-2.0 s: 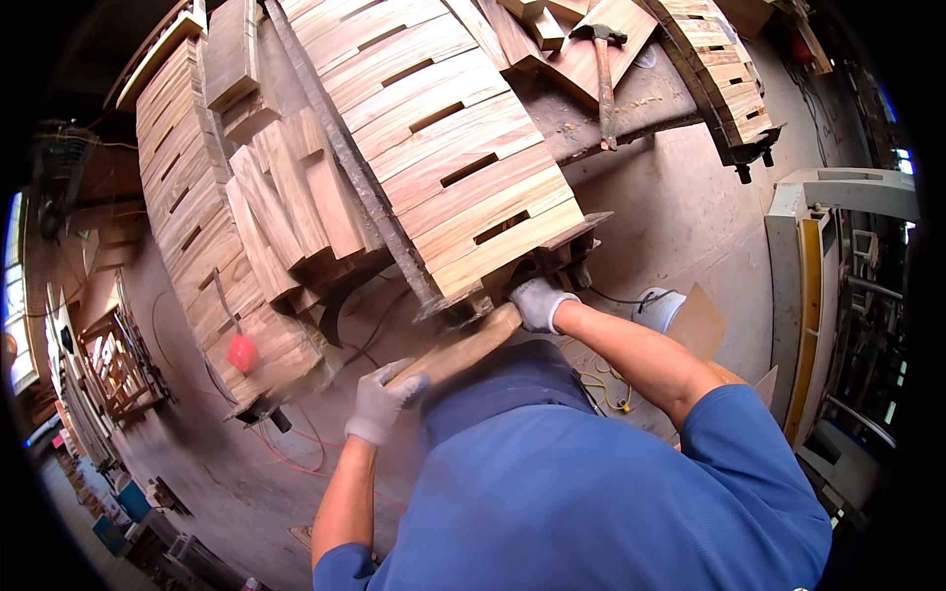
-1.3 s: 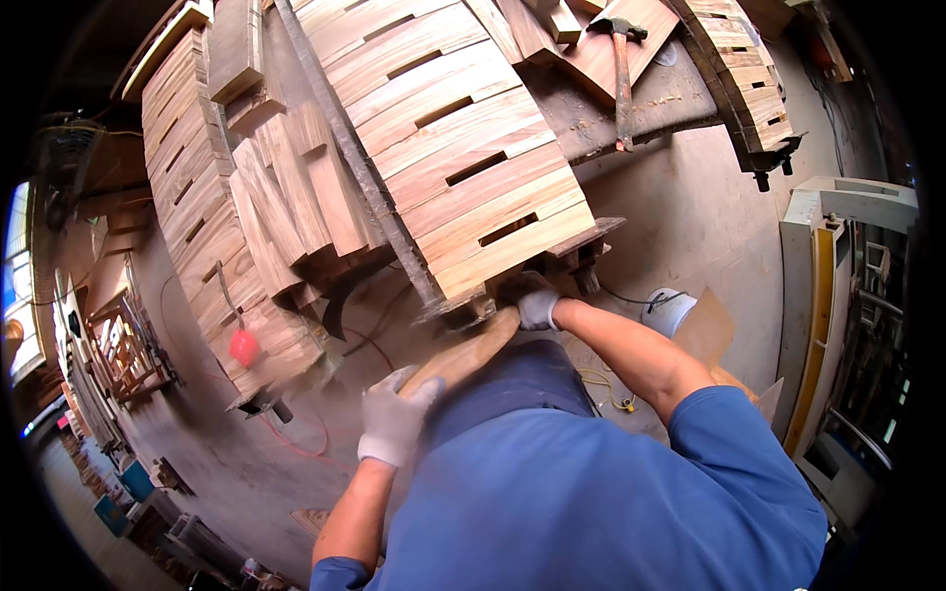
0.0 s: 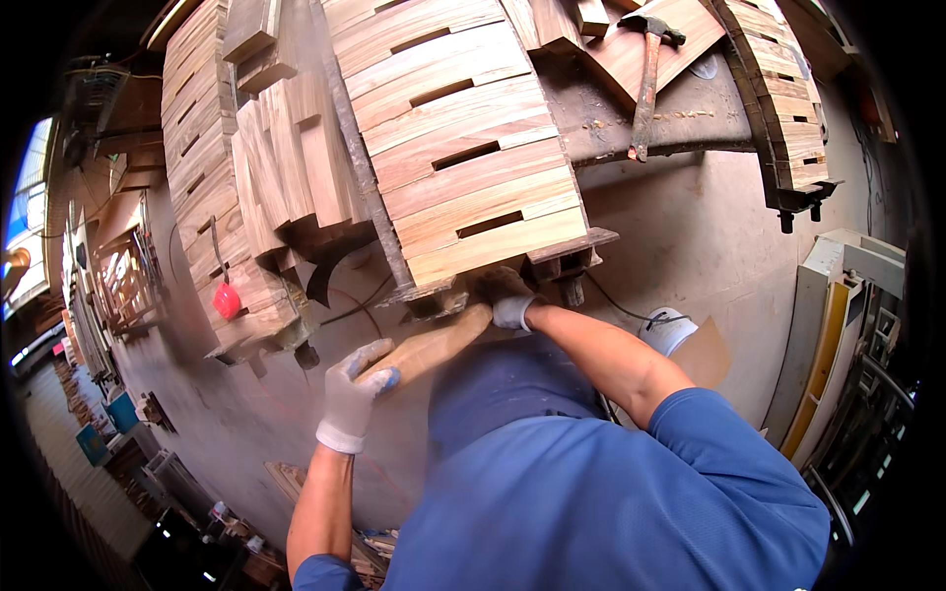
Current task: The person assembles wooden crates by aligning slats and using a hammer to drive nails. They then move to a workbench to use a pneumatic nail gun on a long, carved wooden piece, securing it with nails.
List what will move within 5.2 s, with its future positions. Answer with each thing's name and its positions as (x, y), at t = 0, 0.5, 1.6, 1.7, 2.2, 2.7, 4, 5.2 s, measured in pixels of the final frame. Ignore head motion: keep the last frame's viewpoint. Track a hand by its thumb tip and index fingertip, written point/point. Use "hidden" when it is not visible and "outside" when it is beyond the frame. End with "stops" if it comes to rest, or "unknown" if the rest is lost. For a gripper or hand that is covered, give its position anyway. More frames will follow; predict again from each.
wooden-handled clamp wrench: (429, 347) (451, 353) (575, 323) (574, 314) (593, 306) (595, 282) (616, 292) (616, 292)
left hand: (393, 375)/(388, 346) (421, 386)/(418, 360) (585, 373)/(579, 333) (590, 363)/(587, 322) (607, 338)/(614, 312) (635, 324)/(640, 304) (412, 381)/(414, 380) (389, 334)/(380, 315)
right hand: (484, 306)/(475, 299) (514, 323)/(505, 309) (566, 284)/(561, 262) (561, 278)/(558, 258) (573, 287)/(575, 262) (574, 272)/(560, 273) (613, 356)/(616, 357) (600, 358)/(599, 362)

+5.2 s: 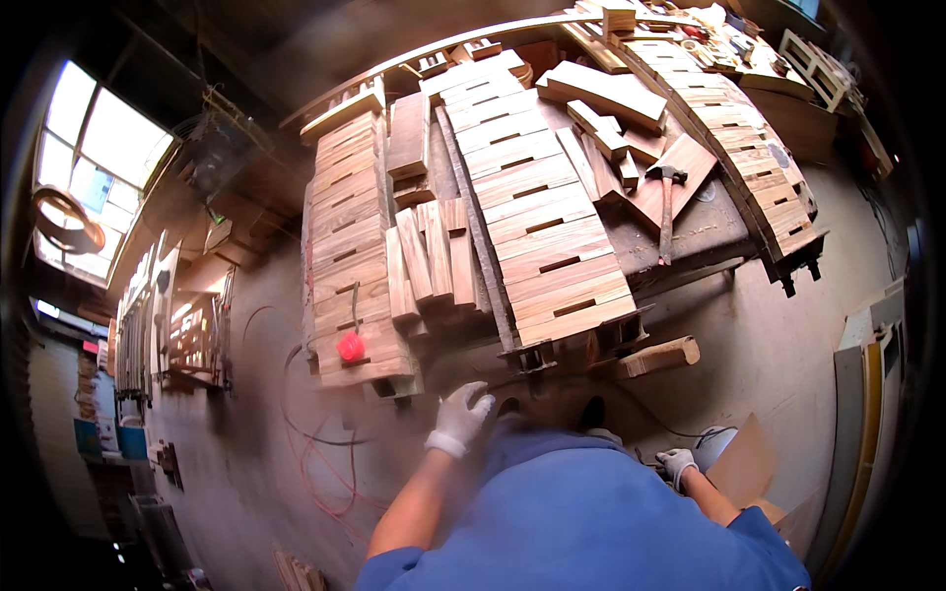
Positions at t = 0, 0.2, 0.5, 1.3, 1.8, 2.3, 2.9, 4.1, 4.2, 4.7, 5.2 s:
left hand: (492, 399)/(484, 386) (501, 391)/(499, 375) (502, 416)/(512, 403) (525, 551)/(537, 547) (533, 585)/(542, 589) outside outside outside outside outside outside
right hand: (656, 453)/(656, 458) (625, 469)/(623, 474) (560, 507)/(560, 511) (477, 575)/(472, 573) (423, 545)/(418, 537) (426, 549)/(420, 540) outside outside outside outside outside

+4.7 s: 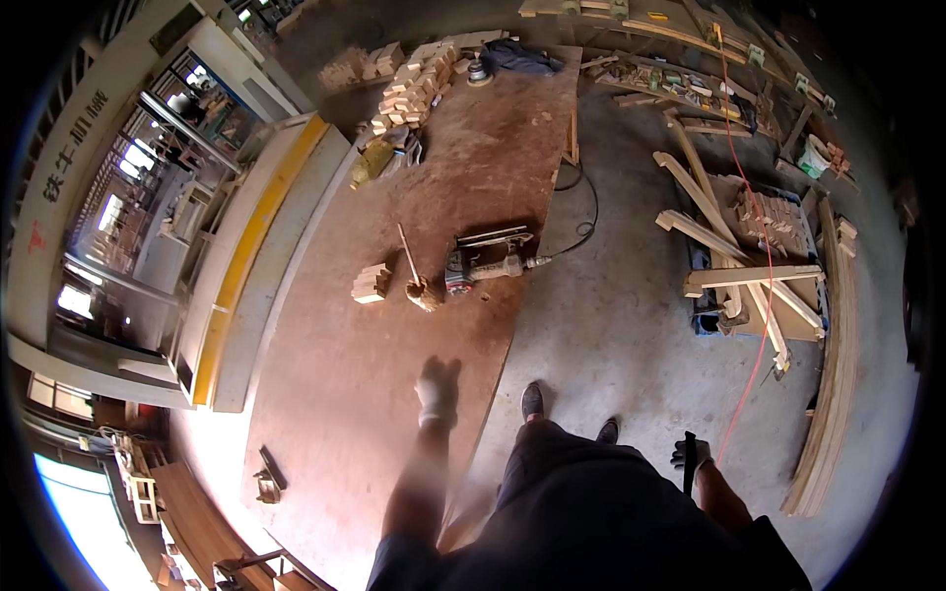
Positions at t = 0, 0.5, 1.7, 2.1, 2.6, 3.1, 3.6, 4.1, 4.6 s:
small glue pot with brush: (424, 294) (416, 291) (327, 329) (327, 329) hidden hidden hidden hidden hidden
pneumatic nail gun: (485, 263) (485, 263) (483, 254) (491, 267) (481, 221) (489, 145) (486, 118) (496, 109) (496, 109)
left hand: (457, 363)/(438, 357) (439, 296)/(416, 290) (502, 299)/(493, 278) (487, 306)/(489, 289) (498, 255)/(494, 241) (494, 175)/(491, 158) (498, 142)/(483, 132) (571, 221)/(564, 204) (571, 276)/(573, 276)
right hand: (679, 443)/(680, 448) (650, 451)/(650, 454) (663, 429)/(659, 435) (666, 396)/(667, 400) (690, 342)/(688, 346) (668, 334)/(666, 343) (647, 362)/(646, 373) (665, 365)/(662, 373) (681, 405)/(675, 411)

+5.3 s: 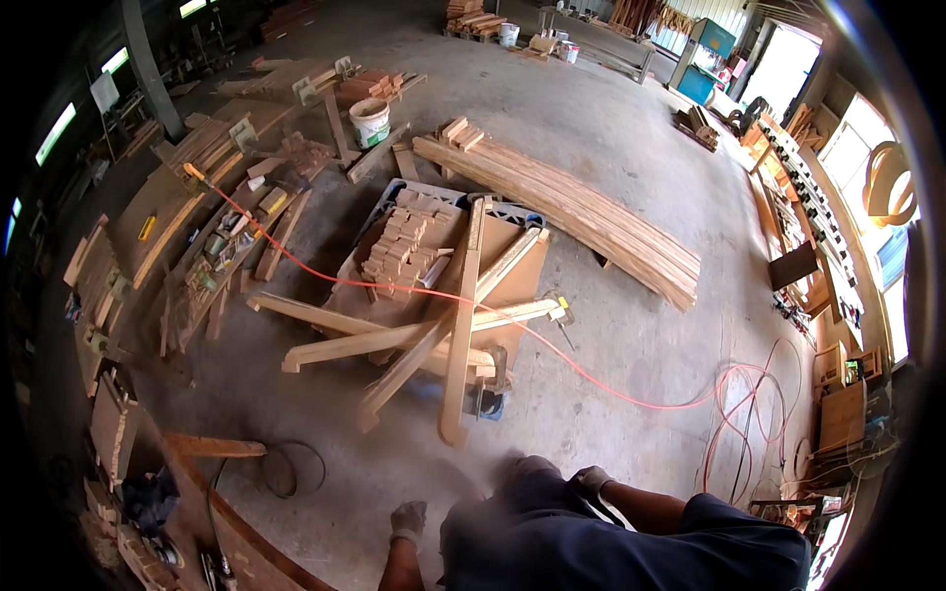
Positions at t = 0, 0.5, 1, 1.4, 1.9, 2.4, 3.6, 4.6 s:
long carved wooden rail: (466, 313) (466, 313) (466, 313) (463, 314) (460, 319) (462, 327) (484, 400) (471, 504)
left hand: (419, 503)/(424, 510) (422, 528)/(425, 524) (459, 486)/(457, 492) (460, 439)/(446, 442) (468, 423)/(433, 415) (466, 427)/(446, 415) (507, 533)/(467, 520) (541, 558)/(541, 563)
right hand: (570, 481)/(569, 482) (546, 470)/(553, 460) (554, 469)/(566, 443) (538, 455)/(557, 438) (542, 448)/(560, 449) (538, 444)/(552, 459) (478, 385)/(483, 390) (480, 518)/(480, 516)

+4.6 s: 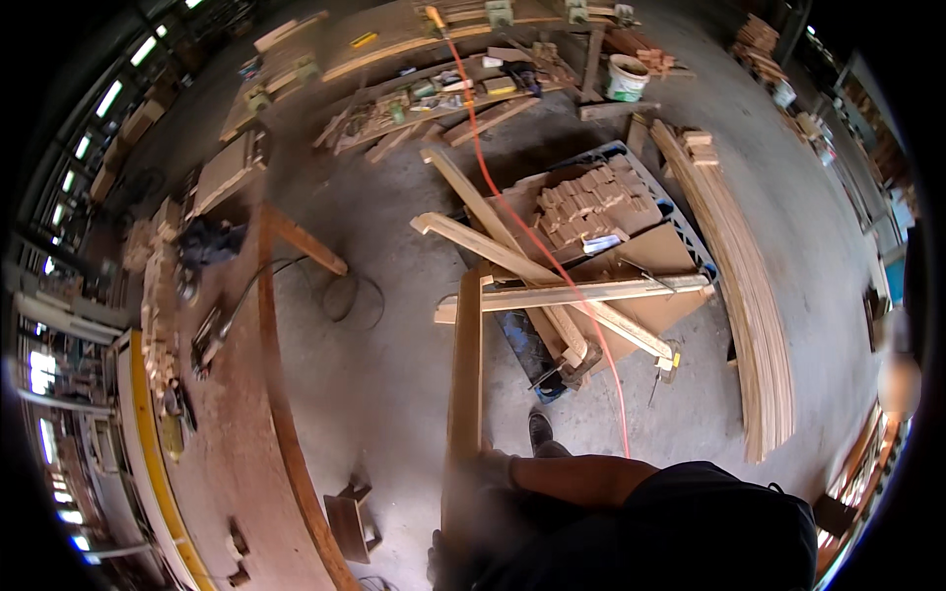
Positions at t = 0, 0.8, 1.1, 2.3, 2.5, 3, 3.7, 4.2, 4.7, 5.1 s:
long carved wooden rail: (464, 443) (359, 494) (341, 502) (321, 533) (319, 540) (321, 539) (329, 539) (354, 539) stops
left hand: (458, 535)/(453, 536) (414, 565)/(377, 559) (388, 574)/(351, 570) outside outside outside/(316, 588) (315, 556)/(301, 548) (326, 556)/(309, 545) (340, 562)/(302, 550) (330, 562)/(296, 552)
right hand: (458, 461)/(460, 459) (374, 564)/(377, 554) (357, 574)/(368, 560) (296, 528)/(312, 526) (290, 532)/(303, 531) (302, 471)/(310, 469) (261, 412)/(270, 414) (282, 414)/(284, 406) (290, 422)/(289, 406) (292, 424)/(289, 408)

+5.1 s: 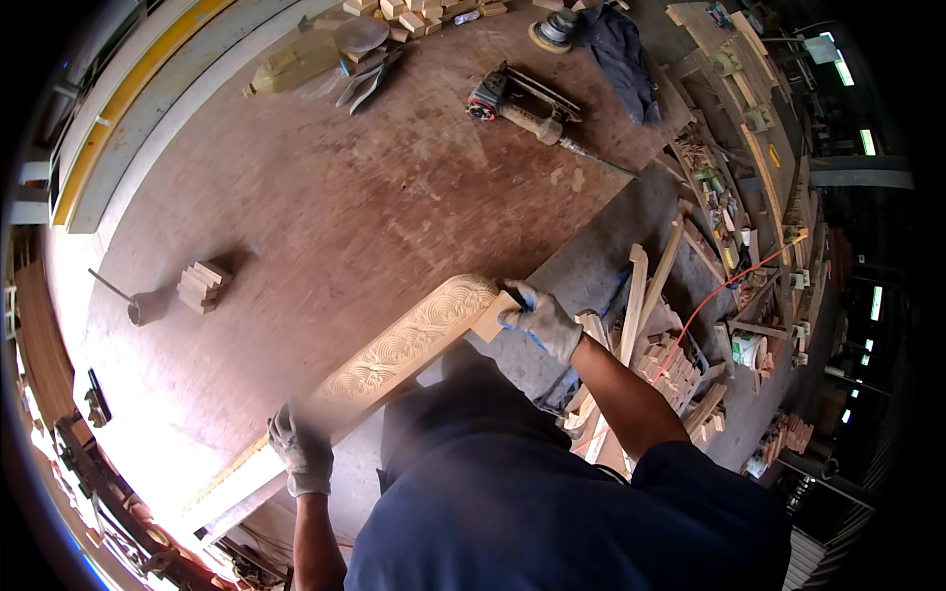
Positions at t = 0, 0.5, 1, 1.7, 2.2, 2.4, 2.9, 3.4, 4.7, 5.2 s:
long carved wooden rail: (328, 402) (326, 398) (321, 392) (315, 385) (319, 389) (314, 386) (296, 388) (292, 363) (230, 399) (230, 399)
left hand: (319, 430)/(292, 397) (311, 432)/(284, 400) (312, 423)/(287, 388) (303, 417)/(283, 380) (305, 422)/(290, 387) (308, 412)/(290, 377) (285, 383)/(282, 368) (289, 379)/(280, 362) (334, 438)/(311, 428) (425, 480)/(420, 477)
right hand: (501, 317)/(497, 284) (495, 317)/(499, 276) (485, 304)/(490, 269) (483, 266)/(478, 269) (470, 272)/(468, 277) (465, 272)/(471, 270) (451, 269)/(466, 240) (423, 305)/(433, 280) (456, 349)/(428, 289) (454, 334)/(420, 279)

